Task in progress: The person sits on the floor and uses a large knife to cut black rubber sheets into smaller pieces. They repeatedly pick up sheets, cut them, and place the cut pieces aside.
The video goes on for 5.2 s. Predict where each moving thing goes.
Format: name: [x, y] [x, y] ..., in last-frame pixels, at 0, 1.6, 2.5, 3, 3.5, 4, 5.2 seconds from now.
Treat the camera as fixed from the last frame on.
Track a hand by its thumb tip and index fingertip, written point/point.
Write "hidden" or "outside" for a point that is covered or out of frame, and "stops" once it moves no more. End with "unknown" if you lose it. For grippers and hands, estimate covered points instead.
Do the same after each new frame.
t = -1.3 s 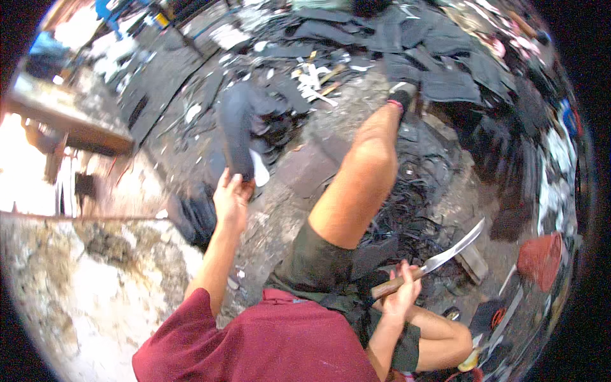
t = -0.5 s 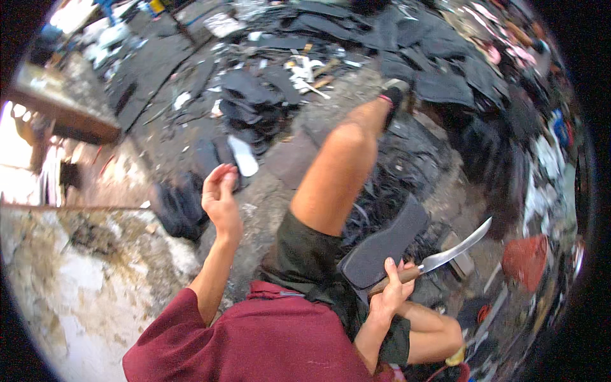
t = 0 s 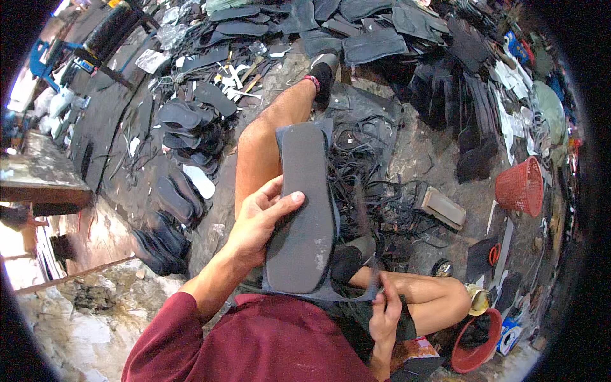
large curved knife with wooden handle: [367, 244] [301, 210] [395, 176] [330, 219] [327, 138] [315, 141] [276, 182]
black rubber sole: [301, 210] [284, 236] [364, 134] [318, 167] [313, 168] [319, 219] [285, 238]
left hand: [303, 197]/[304, 178] [292, 205]/[299, 201] [373, 150]/[376, 149] [320, 209]/[317, 203] [317, 214]/[322, 199] [294, 209]/[299, 173] [295, 227]/[296, 213]
right hand: [376, 293]/[383, 275] [348, 243]/[344, 219] [385, 251]/[402, 231] [370, 277]/[369, 261] [345, 188]/[352, 164] [351, 205]/[354, 174] [335, 193]/[310, 172]

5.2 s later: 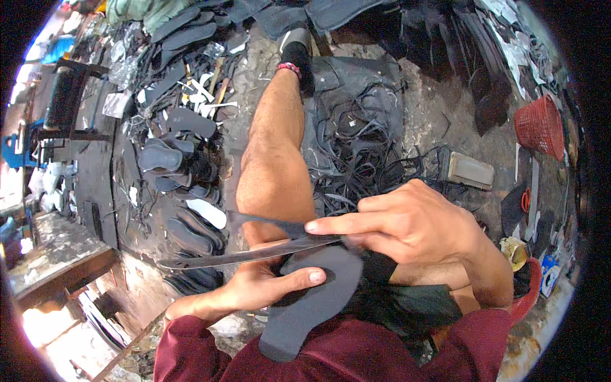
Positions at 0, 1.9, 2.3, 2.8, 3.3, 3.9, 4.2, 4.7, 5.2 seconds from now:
large curved knife with wooden handle: [282, 248] [425, 191] [478, 156] [424, 179] [498, 203] [548, 200] [516, 201] stops
black rubber sole: [310, 296] [360, 251] [381, 217] [174, 263] [192, 286] hidden hidden hidden hidden
stack of black rubber sheets: [434, 43] [434, 43] [434, 43] [434, 43] [434, 43] [434, 43] [423, 23] [430, 49] [411, 103]
left hand: [319, 277]/[316, 251] [361, 257]/[369, 238] [368, 270]/[359, 219] [200, 255]/[170, 258] [208, 265]/[188, 270] [367, 28]/[352, 2] [413, 27]/[387, 23] [423, 63]/[393, 57] [419, 138]/[406, 98]
right hand: [356, 239]/[320, 222] [393, 247]/[404, 202] [441, 180]/[447, 160] [442, 202]/[443, 186] [517, 229]/[514, 211] [536, 235]/[535, 216] [508, 230]/[504, 220] [506, 228]/[500, 217] [503, 227]/[500, 212]

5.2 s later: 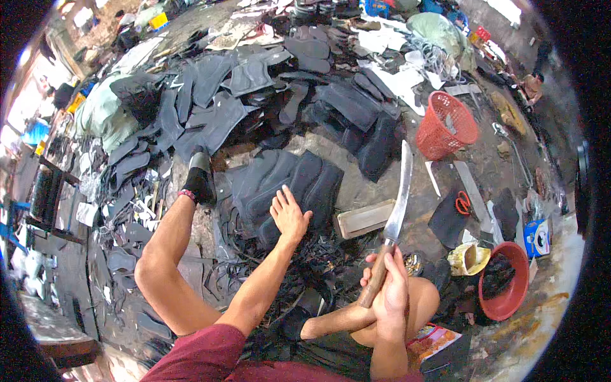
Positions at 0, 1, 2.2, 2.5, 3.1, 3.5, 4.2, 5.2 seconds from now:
large curved knife with wooden handle: [393, 225] [352, 283] [235, 286] [220, 280] [187, 233] [244, 279] [250, 330] [191, 297]
stack of black rubber sheets: [284, 189] [276, 200] stops
black rubber sole with white streaks: hidden [200, 270] [200, 291] [199, 291] [214, 308] [207, 336] [196, 341] [213, 338]
black rubber sole with white spots: hidden [244, 223] [253, 253] [254, 261] [271, 303] stops
left hand: [309, 213]/[283, 186] [201, 274]/[191, 255] [204, 296]/[190, 275] [204, 302]/[189, 279] [199, 314]/[198, 286] [165, 273]/[185, 274] [174, 296]/[189, 296] [215, 335]/[230, 312]
right hand: [389, 254]/[387, 242] [328, 329]/[331, 311] [277, 325]/[277, 318] [268, 322]/[263, 308] [223, 275]/[218, 255] [264, 323]/[264, 301] [279, 347]/[271, 335] [212, 287]/[207, 287]

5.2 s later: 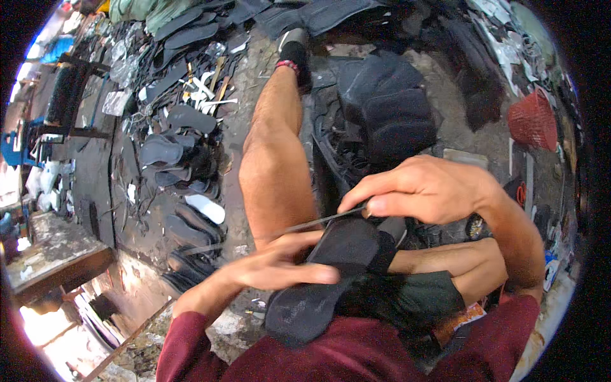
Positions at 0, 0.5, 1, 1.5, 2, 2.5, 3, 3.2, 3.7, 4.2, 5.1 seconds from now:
large curved knife with wooden handle: [320, 222] [419, 194] [388, 221] [350, 180] [288, 160] [362, 268] [444, 196] [399, 218] [426, 197] [493, 144] [388, 213]
black rubber sole with white streaks: [323, 279] [359, 162] [338, 197] [325, 195] [320, 258] [328, 300] [254, 125] [313, 175] [327, 218] [417, 190] [242, 75]
left hand: [336, 278]/[345, 240] [367, 176]/[342, 139] [328, 216]/[338, 200] [329, 211]/[329, 195] [297, 247]/[287, 205] [327, 281]/[323, 251] [292, 183]/[253, 149] [332, 191]/[324, 170] [361, 242]/[352, 200] [332, 226]/[329, 194] [275, 207]/[272, 180]
right hand: [375, 211]/[347, 206] [422, 259]/[435, 227] [404, 264]/[412, 242] [379, 226]/[379, 204] [357, 214]/[345, 182] [411, 285]/[408, 265] [446, 257]/[443, 229] [421, 273]/[420, 254] [434, 258]/[437, 228] [457, 154]/[454, 140] [376, 244]/[390, 224]

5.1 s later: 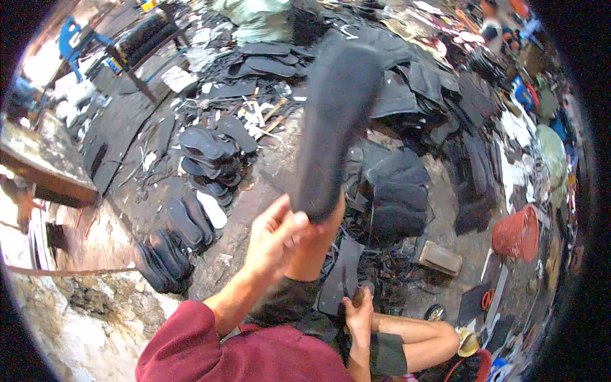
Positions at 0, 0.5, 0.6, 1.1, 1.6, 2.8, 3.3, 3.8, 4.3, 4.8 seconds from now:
large curved knife with wooden handle: [365, 277] [398, 275] [396, 277] [460, 295] [440, 283] [438, 284] [418, 267] [350, 300] [336, 195] [320, 278]
black rubber sole with white streaks: [332, 129] [253, 95] [257, 107] stops
black rubber sole with white spots: [342, 275] [357, 274] [355, 278] [421, 262] [404, 259] [392, 257] [317, 208] [311, 238] [319, 240] [287, 282]
left hand: [303, 217]/[306, 202] [270, 112]/[268, 119] [263, 119]/[264, 122] [287, 146]/[285, 134] [253, 144]/[241, 155] [217, 167]/[205, 160] [312, 195]/[310, 176] [313, 218]/[317, 211] [327, 228]/[323, 213] [297, 225]/[307, 227]
right hand: [345, 298]/[363, 287] [363, 302]/[375, 301] [363, 306]/[377, 302] [410, 308]/[425, 303] [400, 294]/[407, 296] [393, 297]/[408, 293] [377, 296]/[386, 300] [372, 338]/[372, 325] [350, 241]/[352, 224] [337, 306]/[341, 289]

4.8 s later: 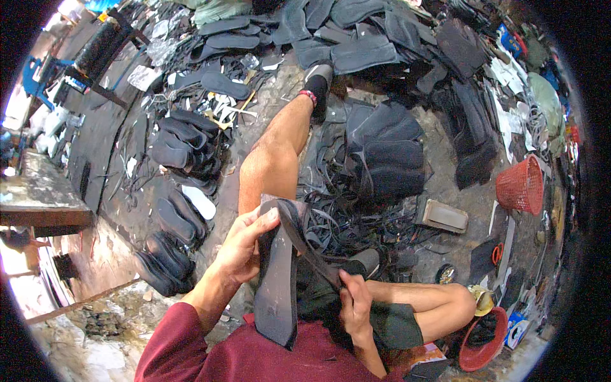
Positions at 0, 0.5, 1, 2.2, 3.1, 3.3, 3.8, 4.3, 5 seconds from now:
large curved knife with wooden handle: [315, 260] [308, 222] [366, 184] [328, 172] [332, 289] [326, 266] [308, 214] [292, 203] [367, 248]
black rubber sole with white spots: [277, 275] [289, 272] [291, 242] [318, 178] [282, 273] [292, 266] [288, 262] [301, 263] [326, 182]
left hand: [274, 212]/[287, 211] [308, 239]/[309, 237] [246, 213]/[294, 211] [320, 234]/[321, 203] [280, 215]/[288, 210] [291, 217]/[298, 209] [297, 237]/[300, 226] [307, 242]/[310, 226] [329, 188]/[334, 183]
right hand: [339, 286]/[340, 269] [364, 241]/[359, 212] [411, 207]/[384, 201] [346, 219]/[351, 199] [355, 311]/[357, 296] [347, 291]/[348, 275] [372, 239]/[358, 219] [343, 211]/[326, 196] [383, 296]/[388, 279]

